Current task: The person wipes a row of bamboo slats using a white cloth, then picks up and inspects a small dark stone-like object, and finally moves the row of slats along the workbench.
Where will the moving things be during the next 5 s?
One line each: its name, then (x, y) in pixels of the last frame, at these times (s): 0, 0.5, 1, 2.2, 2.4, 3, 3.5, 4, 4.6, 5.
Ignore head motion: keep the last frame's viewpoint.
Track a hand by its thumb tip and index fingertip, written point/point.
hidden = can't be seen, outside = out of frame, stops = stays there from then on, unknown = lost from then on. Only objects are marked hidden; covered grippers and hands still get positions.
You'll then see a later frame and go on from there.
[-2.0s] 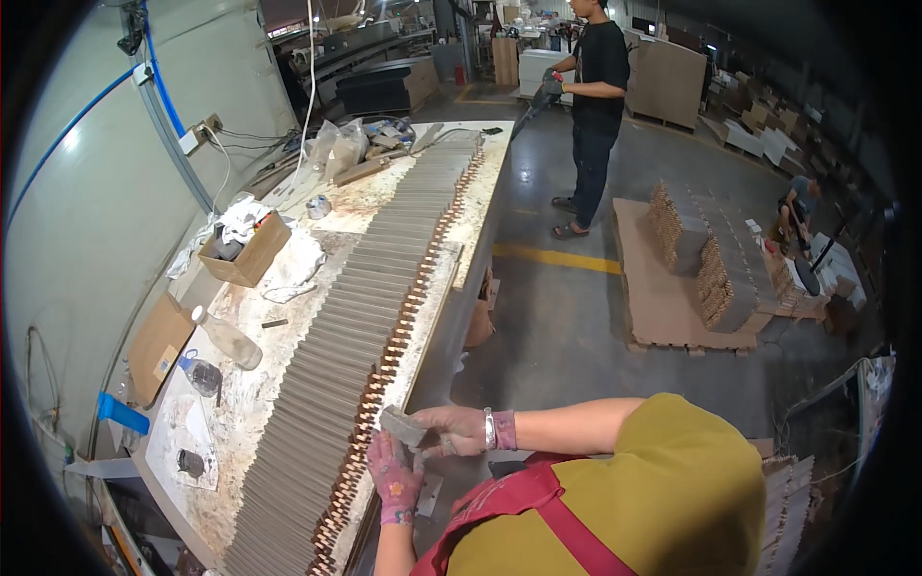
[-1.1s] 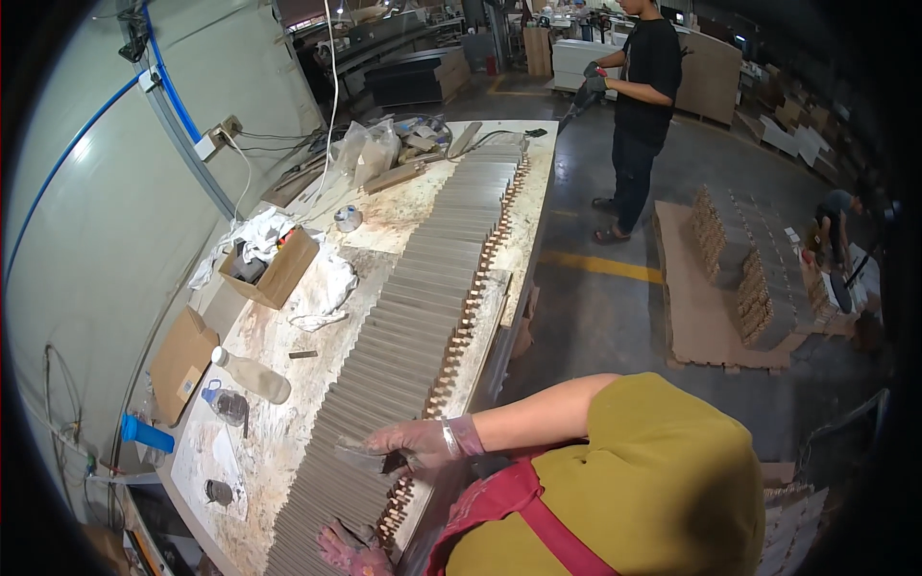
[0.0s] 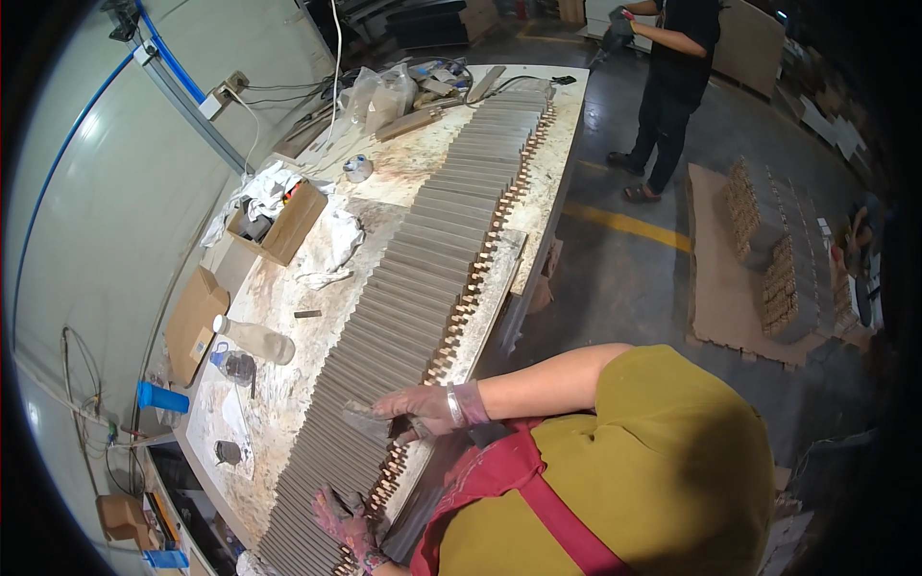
gray sanding block: (367, 420) (376, 421) (369, 441) (397, 408) (397, 408) (413, 408) (434, 406) (517, 380) (645, 267) (655, 266)
left hand: (357, 504)/(324, 489) (353, 500)/(324, 490) (355, 508)/(323, 491) (340, 506)/(320, 490) (339, 507)/(319, 493) (347, 501)/(322, 492) (349, 506)/(326, 495) (342, 492)/(307, 481) (476, 321)/(453, 305) (483, 339)/(464, 316)
right hand: (372, 409)/(373, 415) (382, 412)/(382, 418) (376, 432)/(373, 439) (402, 400)/(400, 409) (403, 402)/(400, 410) (416, 399)/(413, 410) (442, 400)/(439, 411) (523, 376)/(517, 389) (651, 265)/(645, 271) (661, 263)/(655, 269)

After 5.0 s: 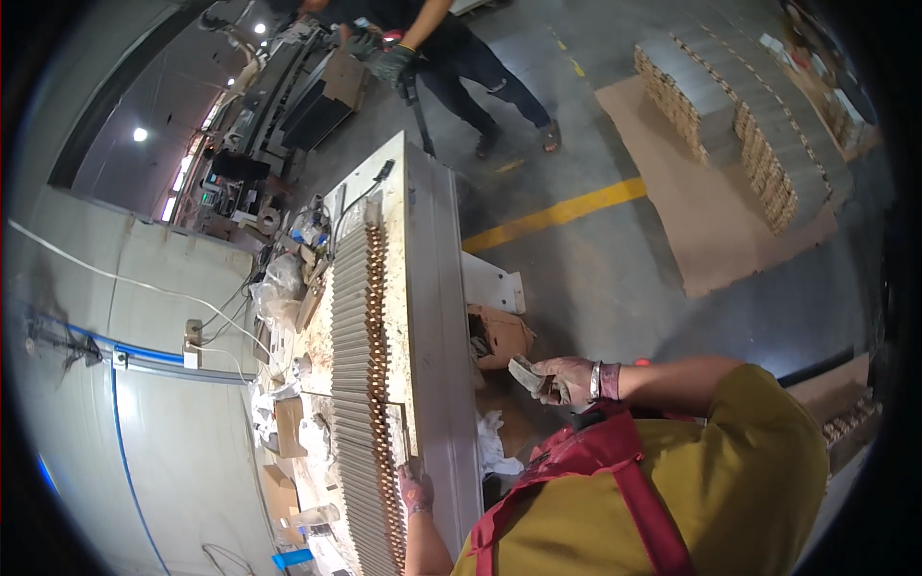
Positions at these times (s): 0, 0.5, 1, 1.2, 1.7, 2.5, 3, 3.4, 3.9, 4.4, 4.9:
gray sanding block: (526, 376) (509, 397) (538, 367) (544, 353) (572, 345) (573, 335) (538, 261) (493, 220) (490, 213) (504, 245) (493, 255)
left hand: (429, 476)/(412, 462) (427, 483)/(410, 468) (422, 482)/(401, 465) (409, 489)/(392, 474) (413, 481)/(400, 466) (412, 486)/(397, 474) (476, 371)/(481, 364) (428, 259)/(424, 240) (417, 258)/(406, 241) (422, 266)/(413, 250) (420, 258)/(410, 242)
right hand: (533, 367)/(527, 379) (515, 388)/(516, 401) (544, 362)/(540, 371) (552, 345)/(546, 355) (579, 340)/(575, 345) (584, 328)/(575, 335) (548, 254)/(538, 264) (500, 213)/(493, 223) (489, 209)/(494, 214) (498, 247)/(505, 247) (489, 258)/(495, 257)

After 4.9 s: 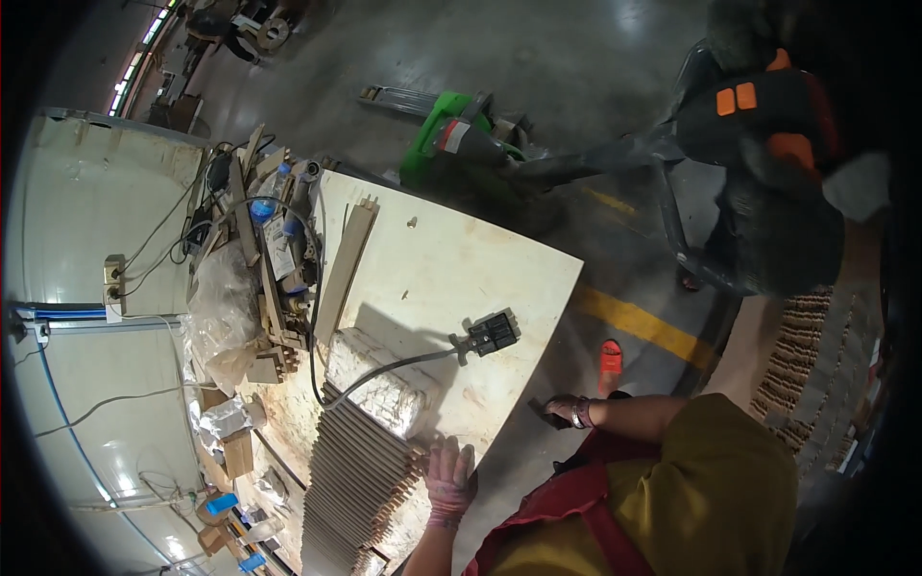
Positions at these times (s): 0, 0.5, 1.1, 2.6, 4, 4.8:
gray sanding block: (543, 412) (552, 417) (556, 412) (515, 505) (416, 566) (427, 567)
left hand: (469, 465)/(469, 448) (473, 461)/(467, 439) (472, 459)/(468, 437) (500, 572)/(501, 565) (394, 559)/(396, 558) (387, 573)/(378, 572)
right hand: (537, 410)/(544, 418) (550, 413)/(552, 423) (559, 409)/(558, 408) (512, 506)/(519, 504) (420, 566)/(419, 566) (431, 568)/(429, 565)

